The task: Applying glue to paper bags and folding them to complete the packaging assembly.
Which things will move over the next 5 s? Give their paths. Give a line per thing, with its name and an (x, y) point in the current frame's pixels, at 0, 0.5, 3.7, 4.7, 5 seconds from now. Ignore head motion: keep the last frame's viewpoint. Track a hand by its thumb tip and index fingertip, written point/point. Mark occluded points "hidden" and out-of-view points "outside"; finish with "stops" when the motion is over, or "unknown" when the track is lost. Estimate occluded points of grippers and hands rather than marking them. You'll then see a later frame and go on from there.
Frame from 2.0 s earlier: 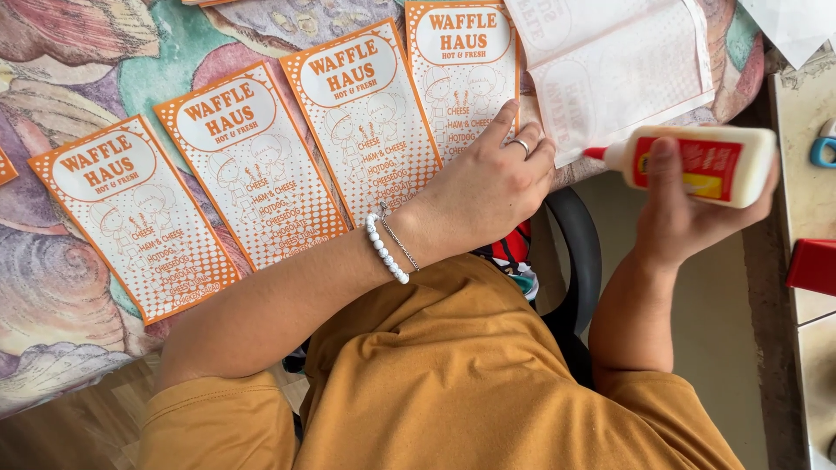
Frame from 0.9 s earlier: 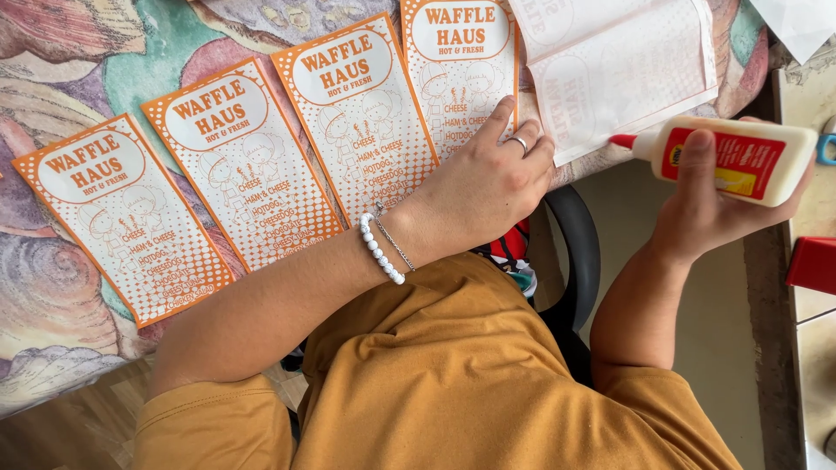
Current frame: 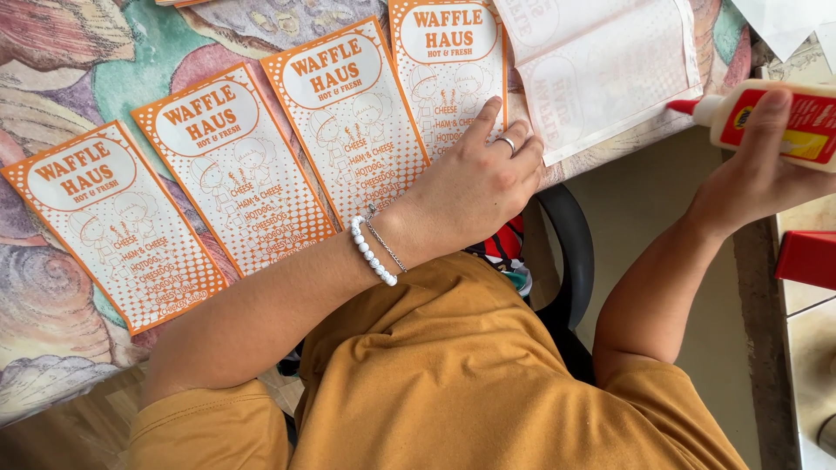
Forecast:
white glue bottle with red nozzle: (776, 124) (770, 129) outside outside outside
orange and white Waffle Haus paper bag: (598, 47) (598, 47) hidden (685, 134) (582, 214)
right hand: (781, 94)/(806, 100) (769, 103)/(826, 124) outside outside (646, 189)/(822, 127)

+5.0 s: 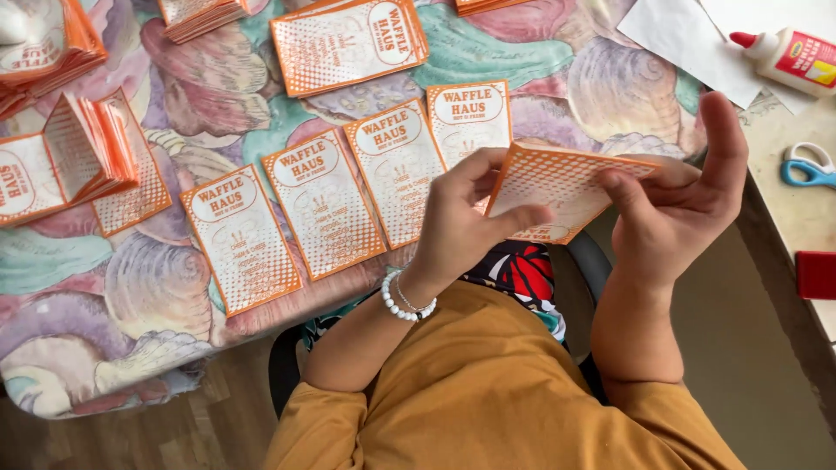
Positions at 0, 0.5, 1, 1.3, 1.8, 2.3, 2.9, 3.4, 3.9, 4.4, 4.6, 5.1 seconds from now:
orange and white Waffle Haus paper bag: (562, 192) (526, 214) (512, 219) (506, 224) (476, 217) (468, 220) (525, 207) (537, 210) (538, 211) (536, 209) (533, 200) (495, 207)
left hand: (549, 210)/(529, 168) (484, 191)/(486, 186) (464, 190)/(460, 187) (461, 196)/(457, 191) (435, 201)/(433, 201) (452, 234)/(428, 171) (434, 196)/(432, 180) (430, 190)/(428, 184) (430, 190)/(427, 184) (426, 189)/(423, 186) (426, 187)/(423, 177) (446, 199)/(446, 192)
right hand: (608, 170)/(717, 109) (578, 188)/(684, 125) (559, 191)/(650, 119) (558, 193)/(628, 124) (541, 165)/(550, 168) (503, 202)/(554, 111) (581, 179)/(663, 109) (619, 174)/(713, 111) (620, 178)/(715, 109) (621, 176)/(702, 114) (642, 166)/(716, 115) (489, 216)/(522, 150)

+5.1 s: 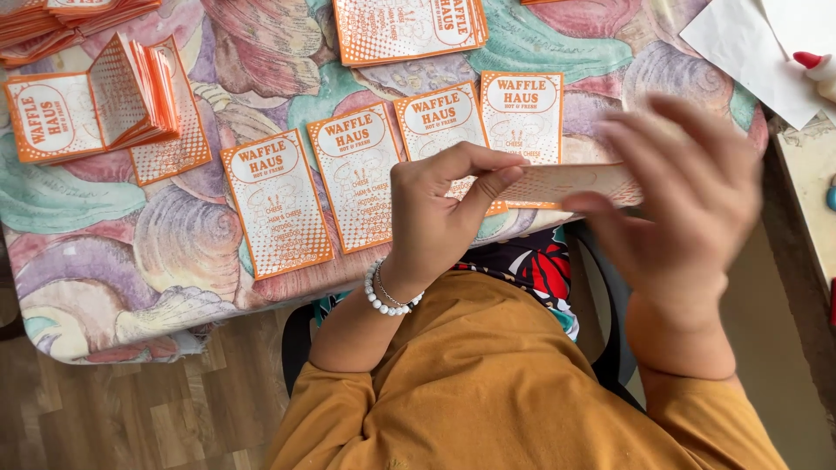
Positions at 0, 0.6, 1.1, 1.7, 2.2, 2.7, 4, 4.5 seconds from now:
white glue bottle with red nozzle: (826, 74) (826, 74) (826, 74) (826, 74) (826, 74) (826, 74) (826, 74) (732, 117)
orange and white Waffle Haus paper bag: (568, 184) (559, 187) (512, 198) (530, 206) (529, 203) (558, 207) (649, 113) (649, 113)
orange and white Waffle Haus paper bag: (522, 133) (522, 133) (522, 133) (522, 133) (522, 133) (522, 133) (522, 133) (548, 115)
left hand: (518, 171)/(517, 165) (496, 165)/(491, 169) (504, 176)/(498, 179) (464, 172)/(461, 170) (504, 203)/(499, 190) (501, 204)/(497, 202) (574, 185)/(567, 192) (578, 181)/(571, 175)
right hand: (563, 191)/(606, 128) (676, 130)/(675, 142) (521, 166)/(539, 174) (643, 161)/(668, 111) (538, 186)/(540, 159) (609, 142)/(618, 154) unknown

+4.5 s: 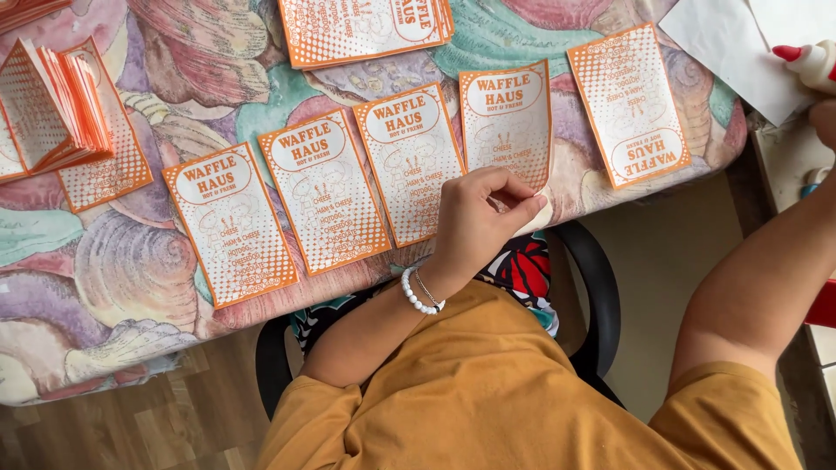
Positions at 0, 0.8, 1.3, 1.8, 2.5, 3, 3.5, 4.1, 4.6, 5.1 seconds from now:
white glue bottle with red nozzle: (697, 138) (549, 220) (617, 198) (706, 243) (458, 243) (449, 249) (451, 247) (496, 244) (527, 240) (530, 242)
orange and white Waffle Haus paper bag: (507, 136) (475, 150) (480, 161) (475, 156) (464, 156) (459, 162) (457, 167) (459, 169) stops
left hand: (542, 200)/(534, 193) (475, 250)/(440, 220) (446, 273)/(433, 245) (441, 276)/(437, 239) (423, 278)/(436, 242) (411, 275)/(436, 242) stops

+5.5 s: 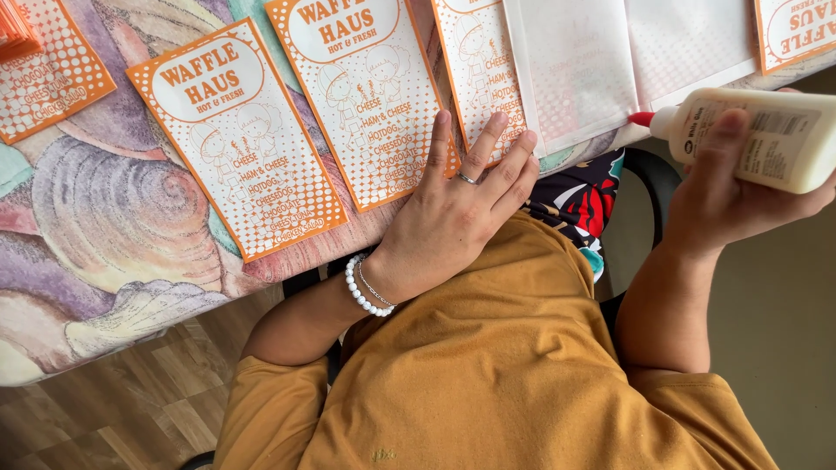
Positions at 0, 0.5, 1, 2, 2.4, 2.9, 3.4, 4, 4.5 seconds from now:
white glue bottle with red nozzle: (750, 136) (747, 143) (755, 136) outside outside outside (721, 105) (697, 104) (699, 106)
orange and white Waffle Haus paper bag: (630, 42) (631, 43) (636, 44) (586, 27) (612, 21) (666, 9) outside (638, 9) (634, 9)
left hand: (503, 199)/(535, 160) (504, 199)/(534, 160) (508, 200)/(535, 164) outside unknown
right hand: (732, 125)/(827, 150) (730, 127)/(821, 154) (735, 124)/outside outside outside outside (678, 93)/(732, 81) (652, 93)/(715, 75) (655, 93)/(749, 68)

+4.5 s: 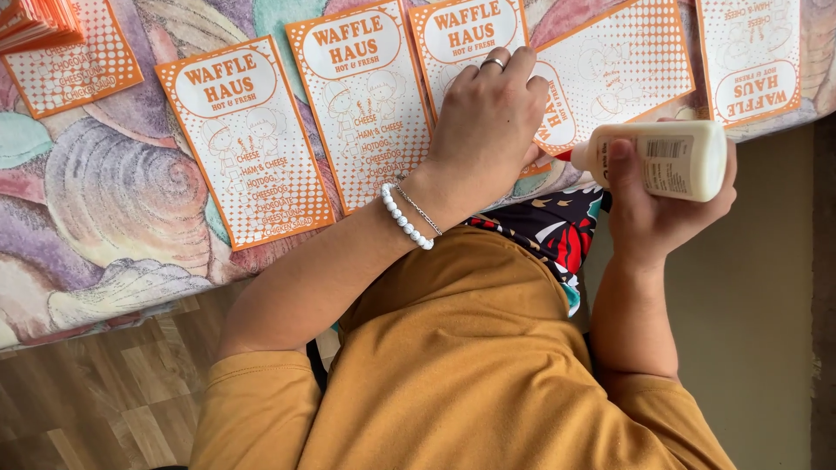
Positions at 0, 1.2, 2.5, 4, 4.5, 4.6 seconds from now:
white glue bottle with red nozzle: (653, 159) (670, 160) (629, 171) (709, 155) (686, 161) (680, 162)
orange and white Waffle Haus paper bag: (604, 76) (615, 76) (611, 84) (627, 74) (625, 84) (619, 84)
left hand: (531, 140)/(527, 106) (548, 102)/(539, 104) (536, 138)/(533, 128) (540, 90)/(555, 81) (574, 166)/(550, 136) (567, 167)/(544, 140)
right hand: (618, 145)/(693, 132) (638, 147)/(732, 146) (596, 157)/(679, 147) (683, 139)/(777, 149) (658, 146)/(751, 147) (651, 147)/(741, 146)

